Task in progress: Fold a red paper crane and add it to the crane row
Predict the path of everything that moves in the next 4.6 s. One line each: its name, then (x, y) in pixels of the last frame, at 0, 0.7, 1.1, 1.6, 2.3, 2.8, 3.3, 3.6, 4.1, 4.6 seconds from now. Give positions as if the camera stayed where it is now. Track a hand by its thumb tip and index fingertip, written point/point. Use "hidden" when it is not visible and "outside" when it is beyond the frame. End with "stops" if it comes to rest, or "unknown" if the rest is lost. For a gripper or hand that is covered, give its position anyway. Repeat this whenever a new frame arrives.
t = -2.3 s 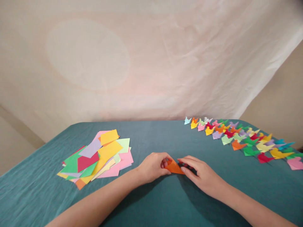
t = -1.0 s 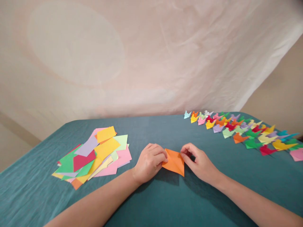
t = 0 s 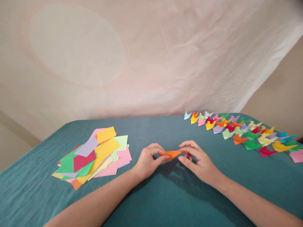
orange origami paper: (171, 155) (174, 158) (174, 162) (173, 161) (175, 157) (177, 160) stops
left hand: (169, 156)/(168, 158) (170, 162)/(172, 160) (171, 168)/(174, 168) (169, 160)/(173, 155) (183, 187)/(182, 166) (181, 182)/(182, 164) stops
right hand: (182, 157)/(178, 154) (183, 163)/(178, 163) (183, 167)/(181, 172) (181, 162)/(184, 169) (181, 158)/(184, 163) (180, 159)/(183, 163) (180, 159)/(183, 163) (180, 159)/(183, 163) (181, 160)/(182, 161) (180, 160)/(175, 154)

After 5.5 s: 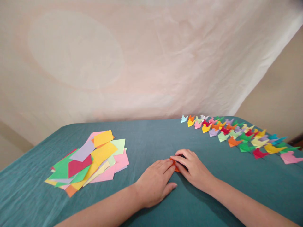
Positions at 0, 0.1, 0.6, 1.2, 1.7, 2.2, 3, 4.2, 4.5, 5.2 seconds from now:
right hand: (178, 164)/(171, 159) (178, 163)/(171, 160) (177, 163)/(171, 161) (178, 164)/(171, 161) (177, 164)/(171, 161) (177, 163)/(171, 162) (178, 175)/(171, 173) (190, 181)/(189, 182) (191, 179)/(190, 183) (185, 164)/(178, 164)

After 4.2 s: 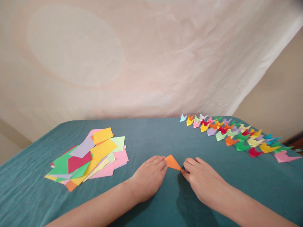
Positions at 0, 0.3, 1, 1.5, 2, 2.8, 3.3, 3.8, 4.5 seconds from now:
left hand: (165, 175)/(170, 166) (164, 176)/(170, 166) (167, 173)/(171, 168) (167, 174)/(173, 167) (168, 175)/(172, 167) (169, 175)/(170, 168) (165, 168)/(172, 157) (162, 164)/(172, 156) (167, 169)/(169, 171)
right hand: (187, 177)/(186, 178) (188, 176)/(188, 179) (183, 161)/(176, 161) (178, 163)/(173, 160) (178, 163)/(173, 161) (178, 163)/(173, 160) (176, 164)/(175, 165) (178, 159)/(174, 165) (178, 160)/(171, 159)

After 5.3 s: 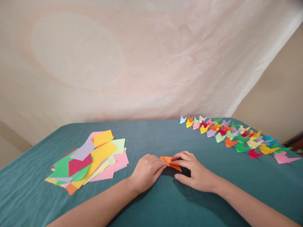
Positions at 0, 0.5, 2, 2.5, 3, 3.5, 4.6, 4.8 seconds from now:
left hand: (165, 167)/(169, 167) (164, 163)/(168, 162) (179, 190)/(177, 168) (180, 191)/(177, 169) unknown
right hand: (178, 176)/(169, 166) (176, 161)/(176, 167) (174, 157)/(172, 160) (175, 158)/(173, 160) (176, 158)/(173, 160) (182, 157)/(176, 159) (177, 159)/(175, 160) (177, 159)/(175, 160)

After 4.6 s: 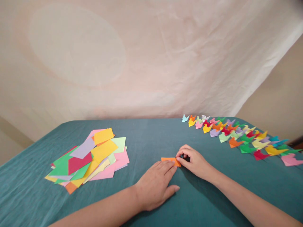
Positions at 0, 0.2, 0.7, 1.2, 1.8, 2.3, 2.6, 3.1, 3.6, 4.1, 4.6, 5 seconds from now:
left hand: (180, 190)/(179, 168) (177, 185)/(177, 166) (171, 176)/(175, 166) (170, 175)/(176, 167) (171, 177)/(175, 167) (171, 177)/(174, 167) (171, 179)/(176, 168) (172, 179)/(176, 168) (168, 176)/(164, 171) (166, 177)/(163, 171) (163, 166)/(163, 167) (166, 169)/(170, 157)
right hand: (179, 158)/(177, 160) (179, 158)/(177, 160) (179, 158)/(177, 160) (183, 163)/(174, 165) (178, 171)/(172, 169) (186, 170)/(181, 171) (187, 169)/(182, 172) (182, 170)/(178, 170) (181, 170)/(179, 171) (186, 167)/(183, 170) (178, 166)/(174, 157) (176, 167)/(176, 161)

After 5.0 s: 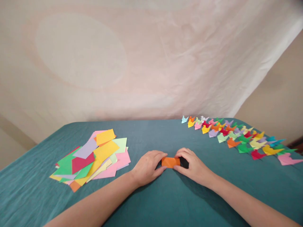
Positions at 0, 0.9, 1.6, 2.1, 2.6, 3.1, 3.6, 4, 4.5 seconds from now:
left hand: (166, 168)/(170, 156) (164, 163)/(170, 158) (165, 164)/(170, 159) (165, 165)/(170, 154) (164, 165)/(170, 154) (163, 162)/(166, 164) (160, 160)/(165, 162) (165, 168)/(168, 166) (166, 163)/(166, 165)
right hand: (176, 166)/(176, 161) (177, 163)/(175, 165) (177, 164)/(177, 164) (177, 164)/(176, 165) (177, 166)/(171, 165) (180, 161)/(173, 165) (178, 165)/(171, 166) (179, 163)/(173, 164) (177, 161)/(176, 166)

